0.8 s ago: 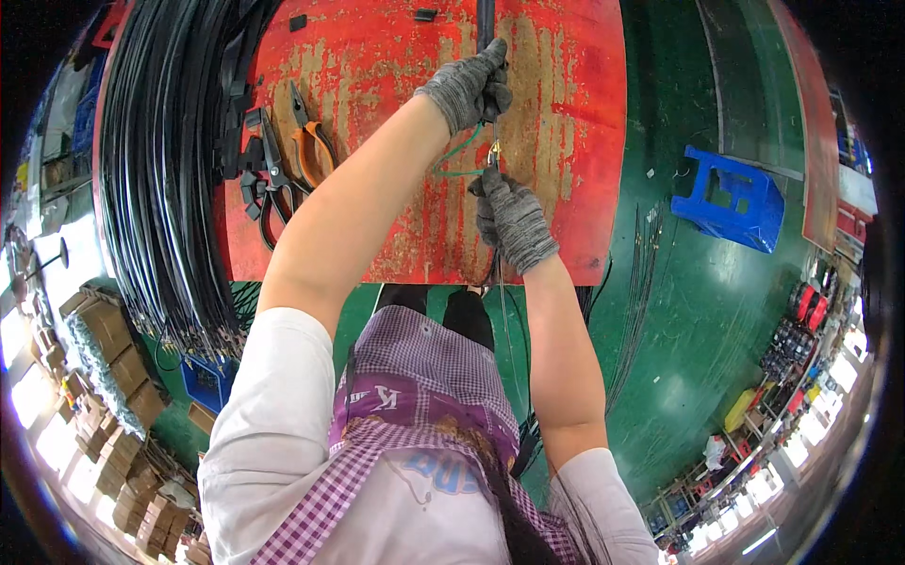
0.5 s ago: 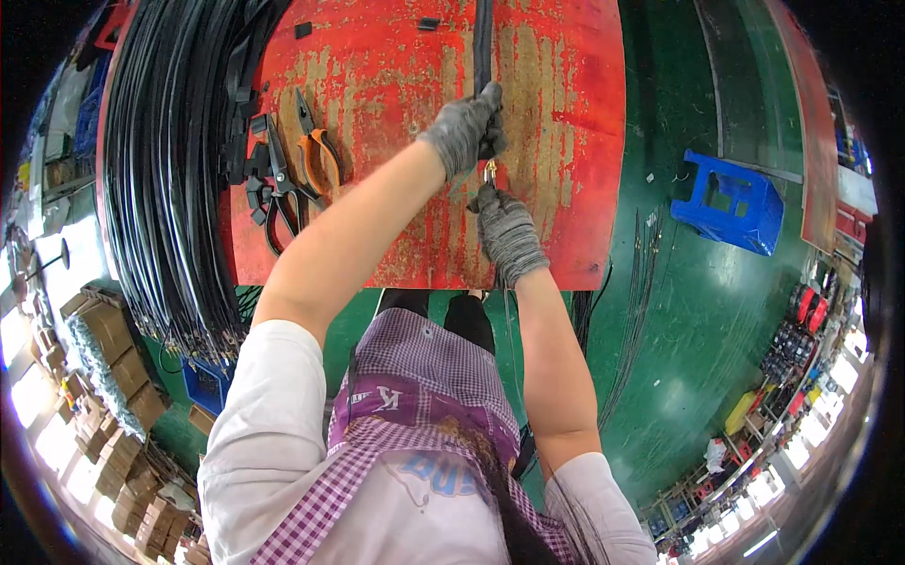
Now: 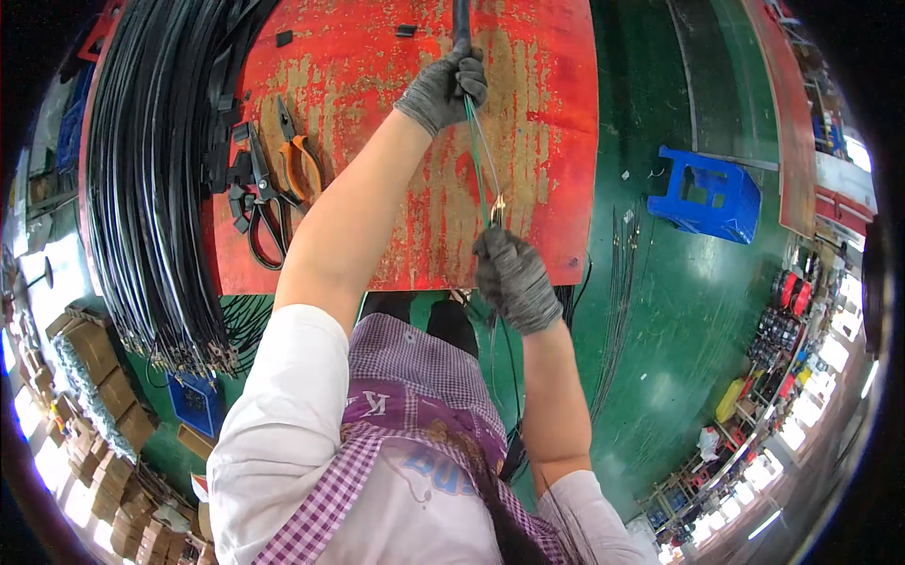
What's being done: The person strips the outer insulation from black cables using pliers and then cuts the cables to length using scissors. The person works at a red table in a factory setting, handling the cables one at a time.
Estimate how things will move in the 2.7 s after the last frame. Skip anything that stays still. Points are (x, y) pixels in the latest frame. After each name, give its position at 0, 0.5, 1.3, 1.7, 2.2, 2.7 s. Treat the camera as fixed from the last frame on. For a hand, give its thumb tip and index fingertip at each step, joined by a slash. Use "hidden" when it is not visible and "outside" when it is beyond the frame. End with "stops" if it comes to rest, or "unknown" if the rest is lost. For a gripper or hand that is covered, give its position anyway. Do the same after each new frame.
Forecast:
black sleeve tube: (461, 25) (465, 33) (458, 60) (455, 72) (476, 68) (475, 47)
thin black cables with brass terminals: (498, 219) (477, 256) (465, 244) (463, 203) (481, 182) (479, 173)
left hand: (464, 44)/(475, 57) (481, 48)/(474, 78) (457, 83)/(470, 115) (456, 99)/(470, 130) (478, 85)/(499, 110) (486, 78)/(489, 104)
right hand: (491, 232)/(472, 258) (473, 269)/(464, 290) (452, 270)/(450, 276) (449, 209)/(457, 213) (492, 174)/(473, 186) (469, 198)/(464, 204)

